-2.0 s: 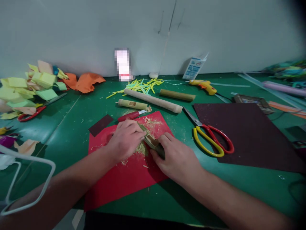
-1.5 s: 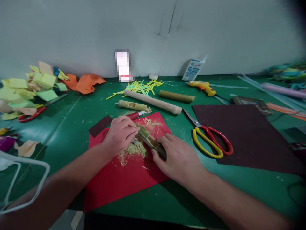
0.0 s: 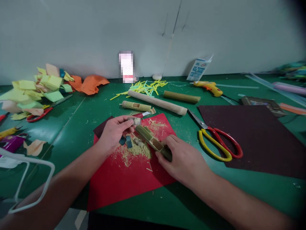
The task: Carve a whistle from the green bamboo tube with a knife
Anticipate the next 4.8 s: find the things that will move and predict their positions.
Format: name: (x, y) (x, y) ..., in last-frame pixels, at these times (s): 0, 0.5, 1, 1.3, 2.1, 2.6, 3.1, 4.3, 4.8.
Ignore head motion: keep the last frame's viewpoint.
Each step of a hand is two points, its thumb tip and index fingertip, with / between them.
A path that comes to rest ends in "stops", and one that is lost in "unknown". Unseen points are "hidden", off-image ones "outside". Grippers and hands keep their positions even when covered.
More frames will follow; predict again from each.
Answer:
small dark sandpaper scrap: (136, 121) (136, 123) (146, 129) (149, 133) (137, 126) (143, 126) hidden hidden (134, 124)
left hand: (134, 120)/(136, 119) (135, 122)/(138, 122) (144, 134)/(147, 134) (144, 136)/(147, 137) (135, 121)/(135, 119) (141, 130)/(146, 129) (144, 135)/(148, 133) unknown

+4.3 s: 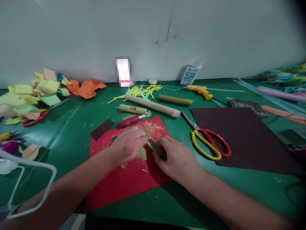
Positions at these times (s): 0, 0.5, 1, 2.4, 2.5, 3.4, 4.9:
small dark sandpaper scrap: hidden (131, 126) (132, 146) stops
small dark sandpaper strip: hidden hidden hidden (115, 142) (116, 144) (127, 136) (140, 133)

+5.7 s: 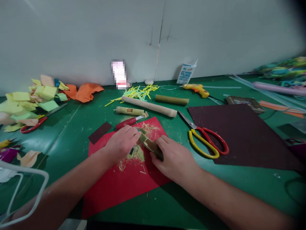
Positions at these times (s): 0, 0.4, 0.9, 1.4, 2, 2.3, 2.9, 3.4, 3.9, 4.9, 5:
left hand: (136, 136)/(140, 132) (135, 135)/(139, 132) (138, 137)/(140, 134) (137, 137)/(140, 135) stops

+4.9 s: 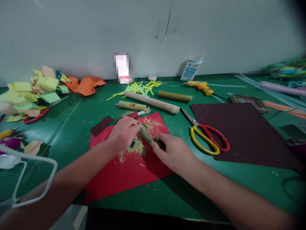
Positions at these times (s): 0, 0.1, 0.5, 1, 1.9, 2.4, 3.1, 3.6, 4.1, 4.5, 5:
small dark sandpaper strip: (140, 125) (139, 124) (139, 124) (139, 122) hidden hidden hidden hidden (136, 122) stops

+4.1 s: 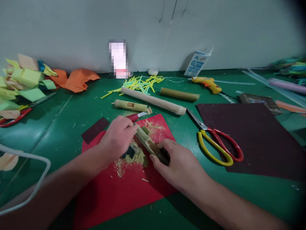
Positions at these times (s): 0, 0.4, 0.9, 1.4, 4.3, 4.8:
green bamboo tube with carved notch: (150, 145) (151, 147) (150, 145) (149, 145) hidden (186, 127)
left hand: (142, 135)/(141, 137) (143, 137)/(141, 140) (143, 137)/(144, 138) (140, 133)/(140, 134) (114, 124)/(120, 120) (116, 125)/(121, 121)

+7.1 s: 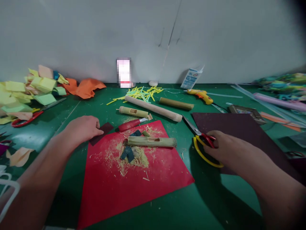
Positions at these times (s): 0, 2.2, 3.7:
left hand: (103, 131)/(97, 131) (101, 132)/(102, 118) (99, 135)/(96, 118)

